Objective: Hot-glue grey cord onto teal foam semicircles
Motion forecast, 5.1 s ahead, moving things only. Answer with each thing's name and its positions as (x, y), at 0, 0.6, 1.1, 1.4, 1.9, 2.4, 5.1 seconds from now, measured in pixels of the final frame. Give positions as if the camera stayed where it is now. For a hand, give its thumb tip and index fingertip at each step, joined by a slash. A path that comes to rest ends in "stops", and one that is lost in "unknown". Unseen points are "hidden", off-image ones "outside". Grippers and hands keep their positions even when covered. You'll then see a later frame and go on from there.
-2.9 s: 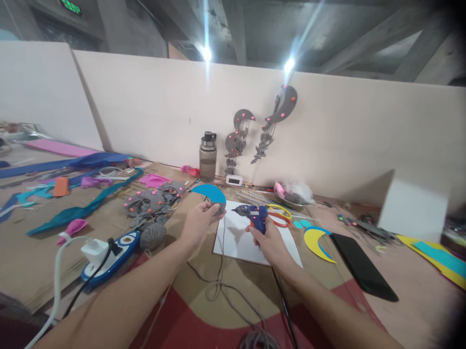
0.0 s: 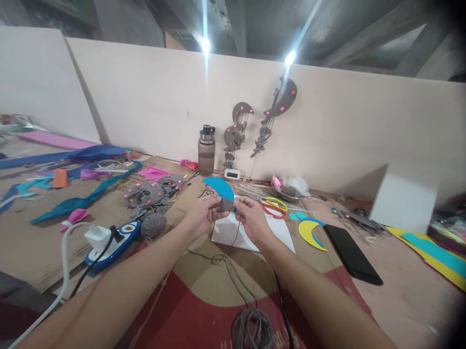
grey cord: (224, 258) (223, 258) (223, 258) (223, 260) (223, 259) (223, 259) (228, 281)
left hand: (223, 199)/(224, 198) (221, 197)/(221, 198) (220, 198)/(221, 199) (221, 201)/(220, 201) (222, 199)/(223, 201) (225, 204)/(222, 207) (213, 197)/(212, 198)

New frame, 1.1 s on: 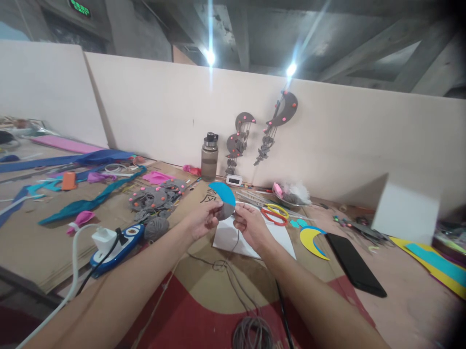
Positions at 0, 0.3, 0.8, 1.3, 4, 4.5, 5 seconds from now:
grey cord: (225, 264) (225, 265) (225, 264) (224, 264) (229, 288) (232, 288) (230, 284)

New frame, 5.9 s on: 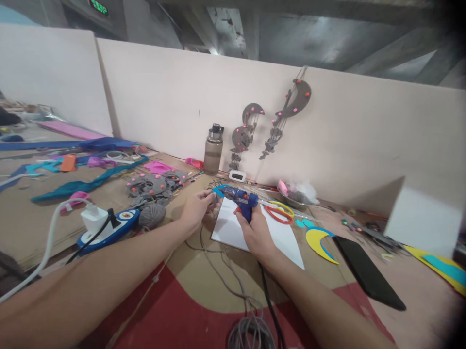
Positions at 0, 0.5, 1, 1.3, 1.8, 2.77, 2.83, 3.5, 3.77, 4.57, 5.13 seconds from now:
teal foam crescent: (222, 190) (227, 191) (228, 191) (227, 190) (225, 188) (223, 182) (225, 183) (241, 195) (241, 196) (241, 198) (243, 199)
blue hot glue gun: (243, 200) (241, 202) (242, 204) (242, 204) (243, 204) (247, 206) (248, 207) (263, 216) hidden hidden hidden
left hand: (220, 193)/(218, 196) (223, 197)/(220, 198) (224, 198)/(220, 199) (223, 196)/(220, 198) (221, 194)/(219, 195) (217, 187)/(215, 188) (218, 188)/(217, 188) (231, 200)/(231, 198) (233, 200)/(231, 201) (230, 199)/(228, 203) (229, 201)/(229, 204)
right hand: (240, 212)/(241, 204) (238, 214)/(239, 205) (238, 215)/(238, 208) (238, 216)/(239, 207) (240, 215)/(241, 203) (245, 215)/(251, 219) (248, 213)/(256, 220) (232, 206)/(237, 205) (238, 204)/(237, 209) (242, 207)/(240, 210) (240, 207)/(239, 210)

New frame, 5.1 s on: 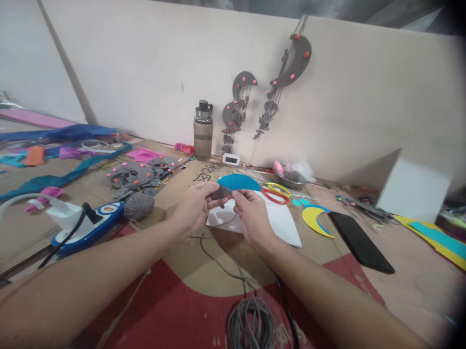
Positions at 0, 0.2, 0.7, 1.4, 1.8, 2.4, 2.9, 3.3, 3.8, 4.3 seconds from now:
teal foam crescent: (237, 182) (238, 182) (237, 185) (243, 182) (230, 185) (221, 176) (221, 175) (223, 176) (218, 171) (201, 165)
grey cord: (224, 269) (224, 269) (225, 270) (225, 270) (225, 269) (225, 270) (225, 270) (226, 270) (226, 271) (232, 261)
left hand: (221, 186)/(222, 188) (220, 186)/(223, 187) (219, 186)/(220, 187) (230, 197)/(220, 190) (230, 197)/(227, 194) (227, 191)/(225, 192) (226, 189)/(221, 190) (228, 191)/(226, 192) (224, 186)/(222, 190) (209, 177)/(210, 178)
right hand: (234, 191)/(232, 194) (234, 190)/(234, 193) (233, 193)/(233, 195) (241, 190)/(240, 193) (231, 196)/(228, 197) (235, 193)/(234, 193) (232, 195)/(232, 194) (235, 194)/(234, 196) (232, 194)/(233, 193) (248, 188)/(246, 191)

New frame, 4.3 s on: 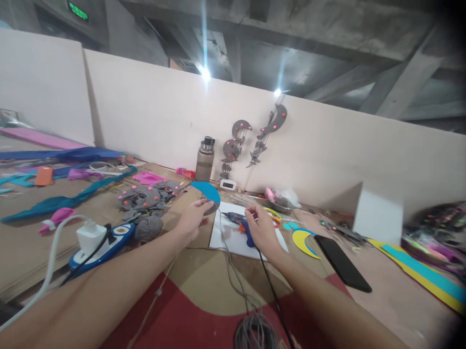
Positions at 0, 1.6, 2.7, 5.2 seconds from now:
teal foam crescent: (208, 191) (216, 196) (215, 196) (230, 201)
blue hot glue gun: (241, 222) (238, 214) (237, 217) (255, 218)
left hand: (215, 202)/(214, 202) (220, 210)/(218, 213) (216, 208)/(214, 212) unknown
right hand: (248, 212)/(246, 214) (235, 225)/(234, 218) (235, 228)/(235, 221) (231, 223)/(235, 211)

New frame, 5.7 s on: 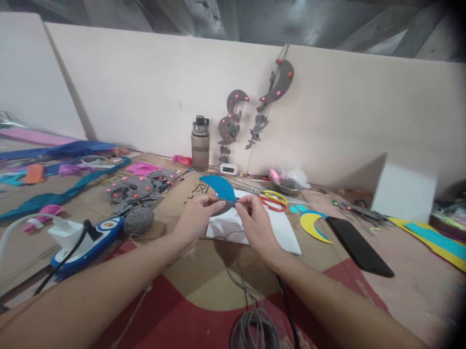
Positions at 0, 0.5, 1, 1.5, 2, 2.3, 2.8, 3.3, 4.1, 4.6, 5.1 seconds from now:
teal foam crescent: (221, 187) (222, 194) (226, 195) (222, 193) (220, 192) (220, 191) (222, 190) (222, 191) (234, 193) (240, 196) (230, 189)
grey cord: (239, 274) (238, 276) (238, 274) (238, 274) (239, 274) (239, 274) (238, 272) (238, 274) (242, 284) (240, 281) (240, 278)
left hand: (227, 202)/(223, 204) (229, 209)/(222, 208) (229, 206)/(225, 207) (225, 205)/(219, 208) (222, 204)/(219, 205) (221, 204)/(218, 204) (220, 201)/(219, 202) (221, 202)/(221, 203) (237, 213)/(231, 205) (229, 206)/(225, 205) (217, 195)/(213, 198)
right hand: (239, 204)/(240, 204) (239, 207)/(238, 209) (241, 205)/(241, 207) (239, 208)/(239, 211) (239, 208)/(238, 212) (237, 207)/(237, 210) (236, 206)/(235, 207) (236, 208)/(240, 210) (233, 209)/(230, 211) (235, 209)/(234, 211) (228, 218)/(224, 218)

